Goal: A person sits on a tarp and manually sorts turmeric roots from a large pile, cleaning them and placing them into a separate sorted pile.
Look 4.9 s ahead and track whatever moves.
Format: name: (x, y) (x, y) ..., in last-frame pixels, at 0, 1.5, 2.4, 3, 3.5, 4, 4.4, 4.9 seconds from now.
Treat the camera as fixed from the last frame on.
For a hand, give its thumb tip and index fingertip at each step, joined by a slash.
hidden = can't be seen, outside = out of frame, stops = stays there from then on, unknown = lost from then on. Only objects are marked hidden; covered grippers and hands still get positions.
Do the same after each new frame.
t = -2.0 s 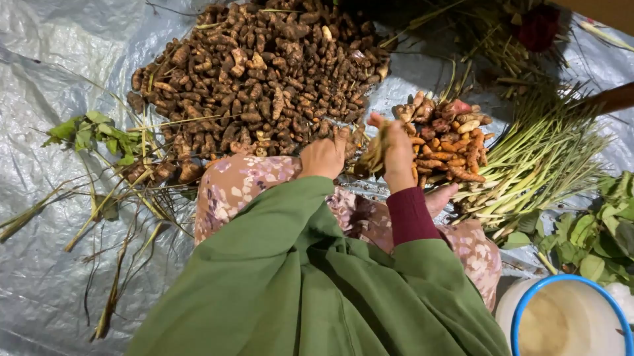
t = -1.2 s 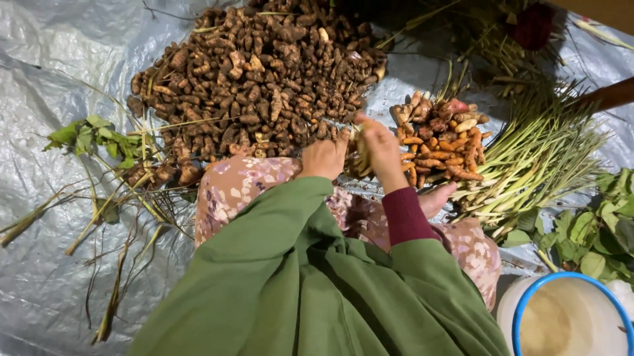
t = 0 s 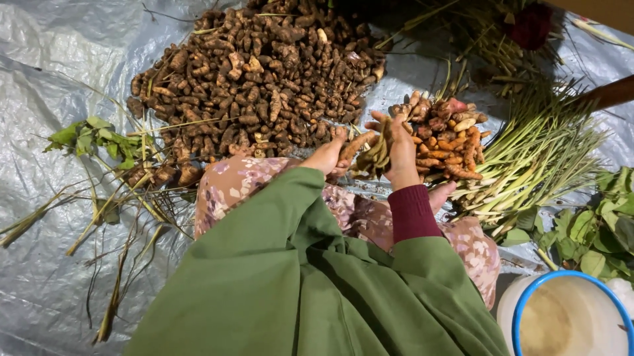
bundle of dried leaves: (374, 152) (359, 166) (379, 160) (415, 148) (410, 149) (401, 153) (402, 148) (395, 145)
left hand: (339, 128)/(347, 165) (340, 147)/(335, 119) (359, 183)/(353, 172) (358, 184)/(354, 184) (358, 152)/(351, 152) (370, 124)/(364, 109) (337, 121)/(327, 114) (304, 84)/(297, 99)
right hand: (406, 116)/(376, 114) (354, 145)/(355, 138) (407, 139)/(412, 140) (452, 138)/(443, 154) (444, 142)/(435, 135) (429, 144)/(429, 138) (428, 138)/(432, 134) (420, 133)/(417, 131)

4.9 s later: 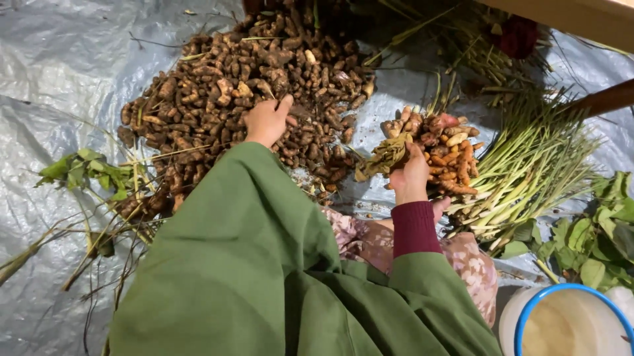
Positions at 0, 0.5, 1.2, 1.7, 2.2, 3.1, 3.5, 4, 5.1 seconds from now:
bundle of dried leaves: (388, 154) (379, 156) stops
knobby turmeric root: (276, 104) (309, 111) (318, 131) (329, 143) (335, 143) (333, 142) (341, 136) (333, 140) (341, 133)
left hand: (295, 100)/(288, 114) (310, 124)/(310, 113) (329, 133)/(324, 132) (332, 137)/(328, 140) (336, 137)/(345, 144) (325, 121)/(339, 146) (341, 141)/(337, 130) (318, 122)/(345, 144) (343, 138)/(339, 129)
right hand: (412, 142)/(410, 139) (400, 142)/(399, 135) (397, 143)/(399, 136) (395, 146)/(399, 140) (394, 145)/(400, 139) (395, 143)/(394, 137) (398, 140)/(399, 134) stops

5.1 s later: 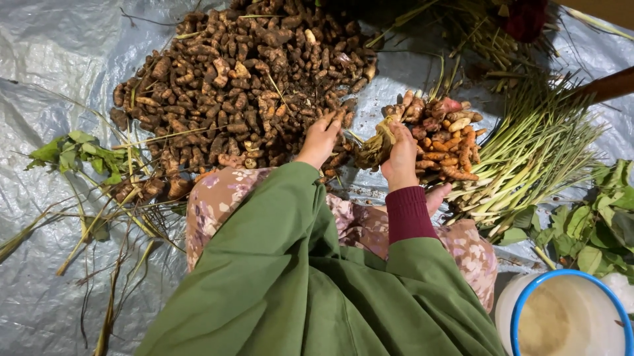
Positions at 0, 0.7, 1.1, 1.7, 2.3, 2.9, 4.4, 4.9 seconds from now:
bundle of dried leaves: (375, 147) (376, 145) (373, 150) (357, 134) (334, 144) (361, 143) (355, 146) (364, 153)
knobby turmeric root: (338, 119) (342, 118) (342, 118) (341, 125) (339, 128) (350, 138) (343, 135) (350, 139)
left hand: (340, 124)/(335, 114) (333, 118)/(341, 135) (342, 128)/(341, 129) (339, 126)/(343, 132) (336, 149)/(330, 143) (343, 148)/(341, 139) (340, 138)/(346, 131) (342, 144)/(351, 134)
right hand: (397, 127)/(396, 125) (400, 126)/(399, 122) (390, 119)/(389, 112) (344, 135)/(348, 120) (334, 142)/(323, 124) (373, 122)/(364, 119) (354, 128)/(352, 113) (383, 122)/(371, 120)

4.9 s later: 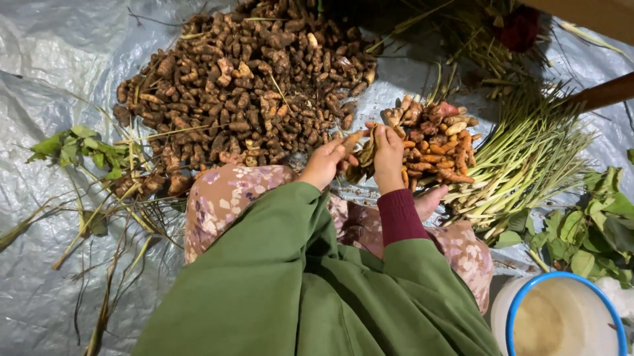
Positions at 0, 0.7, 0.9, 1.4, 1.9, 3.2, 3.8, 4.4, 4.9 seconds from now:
bundle of dried leaves: (364, 156) (362, 153) (352, 144) (355, 149) (366, 156) (357, 144) (359, 151) (357, 151) (353, 144)
knobby turmeric root: (350, 142) (342, 141) (343, 147) (342, 155) (350, 145) (343, 132) (348, 144) stops
left hand: (342, 146)/(351, 137) (337, 139)/(342, 150) (341, 145)/(345, 159) (340, 140)/(345, 150) (344, 140)/(348, 146) (339, 139)/(332, 129) (351, 150)/(346, 135) (343, 143)/(352, 148) (344, 143)/(348, 152)
right hand: (383, 126)/(371, 124) (378, 128)/(370, 120) (348, 137)/(348, 128) (344, 142)/(348, 125) (387, 124)/(375, 127) (373, 128)/(361, 116) (379, 130)/(368, 124) (364, 131)/(358, 134) (348, 138)/(351, 122)

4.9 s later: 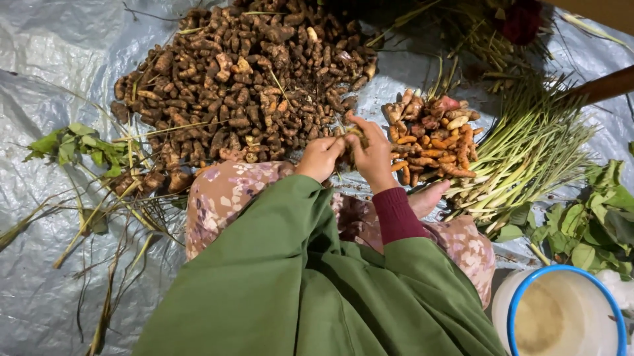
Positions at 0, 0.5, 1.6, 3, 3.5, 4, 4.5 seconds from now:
bundle of dried leaves: (352, 141) (348, 145) (349, 144) (343, 144) (360, 152) stops
left hand: (342, 141)/(347, 150) (344, 139)/(343, 136) (344, 139)/(349, 139) (347, 150)/(347, 155) (349, 149)/(351, 144) (341, 135)/(349, 149) (349, 155)/(349, 141)
right hand: (346, 135)/(349, 119) (343, 138)/(352, 112) (343, 138)/(351, 113) (346, 138)/(341, 120) (358, 133)/(352, 125) (370, 125)/(360, 121) (369, 124)/(361, 125)

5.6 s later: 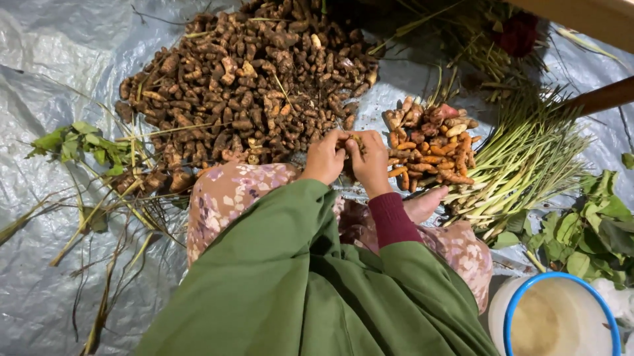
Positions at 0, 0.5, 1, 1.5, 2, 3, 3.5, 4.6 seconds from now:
bundle of dried leaves: (350, 154) (362, 155) (353, 160) (345, 161) (351, 156) (344, 155) (352, 154) (349, 127)
knobby turmeric root: (342, 143) (343, 137) (345, 148) (330, 135) (346, 150) (337, 148) (338, 146) (321, 121)
left hand: (345, 150)/(349, 137) (338, 134)/(341, 145) (342, 135)/(343, 147) (331, 125)/(326, 125) (350, 140)/(351, 151) (335, 134)/(340, 145) (332, 131)/(342, 147) (329, 119)/(312, 125)
right hand: (347, 141)/(347, 135) (392, 128)/(376, 118) (368, 135)/(357, 137) (345, 143)/(343, 143) (359, 131)/(355, 135) (347, 138)/(344, 138) (360, 134)/(346, 123) (358, 157)/(359, 151)

